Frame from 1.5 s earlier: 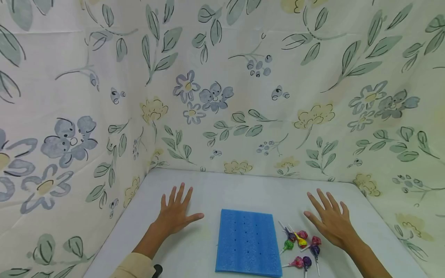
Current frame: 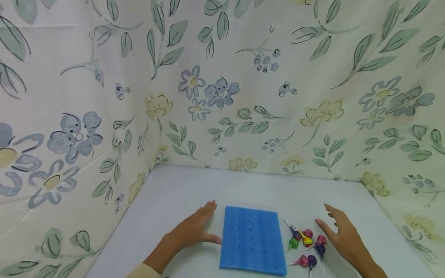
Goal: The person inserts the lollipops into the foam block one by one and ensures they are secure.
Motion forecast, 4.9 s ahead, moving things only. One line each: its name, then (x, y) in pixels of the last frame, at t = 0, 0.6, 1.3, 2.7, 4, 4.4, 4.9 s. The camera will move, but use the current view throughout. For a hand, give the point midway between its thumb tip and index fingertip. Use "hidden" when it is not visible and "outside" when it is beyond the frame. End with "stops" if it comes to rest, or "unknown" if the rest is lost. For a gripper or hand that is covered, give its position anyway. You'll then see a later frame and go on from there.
purple lollipop: (321, 249) (321, 249) (321, 249) (321, 245) (312, 249) stops
left hand: (219, 224) (226, 239) (228, 243) unknown
right hand: (321, 215) (327, 231) (326, 243) (322, 249) (313, 246) (310, 248) (308, 249)

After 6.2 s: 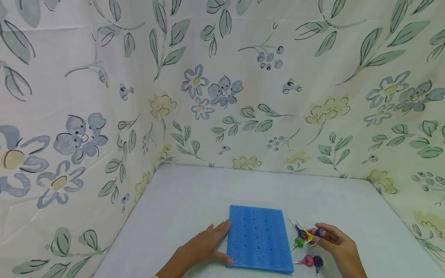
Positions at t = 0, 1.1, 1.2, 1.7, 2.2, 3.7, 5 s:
purple lollipop: (320, 233) (301, 221) (299, 221) (286, 218) (271, 216) (247, 209) (246, 210)
right hand: (315, 230) (295, 230) (293, 229) (280, 225) (266, 223) (244, 217) (257, 219)

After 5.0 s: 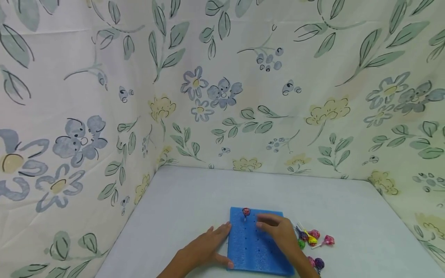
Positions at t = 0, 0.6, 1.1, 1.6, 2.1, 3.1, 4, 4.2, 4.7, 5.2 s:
purple lollipop: (319, 264) (319, 264) (319, 264) (319, 264) (319, 264) (319, 264) (326, 247) (322, 243) (309, 236) (296, 233)
right hand: (257, 221) (282, 227) (299, 235) (315, 244) (316, 254) (316, 266) (321, 246) (319, 245) (309, 242) (295, 239)

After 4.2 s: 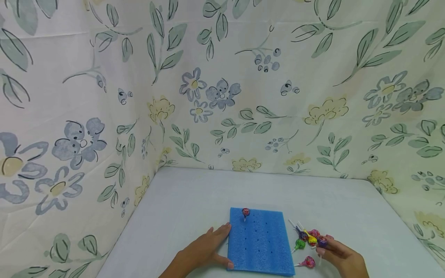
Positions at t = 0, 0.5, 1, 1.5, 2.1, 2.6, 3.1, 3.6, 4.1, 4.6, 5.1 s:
purple lollipop: (322, 242) (309, 235) (295, 232) (283, 229) (267, 222) (256, 220) (248, 218) (248, 219) (246, 221) stops
right hand: (319, 244) (309, 242) (294, 239) (279, 234) (264, 229) (253, 226) (246, 225) (245, 226) (244, 228) (247, 229) (260, 232)

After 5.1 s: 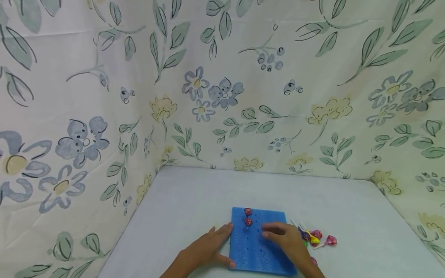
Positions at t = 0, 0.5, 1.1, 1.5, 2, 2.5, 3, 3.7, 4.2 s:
pink lollipop: (314, 262) (314, 262) (314, 262) (314, 262) (314, 262) (314, 262) (312, 264) (309, 255) (305, 250)
right hand: (262, 232) (277, 237) (295, 242) (303, 247) (307, 252) (308, 260) (308, 264) (305, 258) (300, 252)

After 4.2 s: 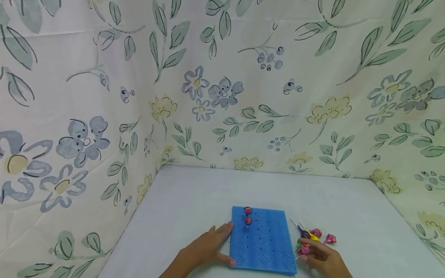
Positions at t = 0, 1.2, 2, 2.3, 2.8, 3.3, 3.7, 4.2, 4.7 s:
pink lollipop: (305, 249) (289, 236) (270, 229) (263, 228) (256, 228) (251, 229) stops
right hand: (300, 250) (287, 242) (266, 234) (260, 233) (253, 235) (248, 236) (248, 238) (250, 237) (261, 235)

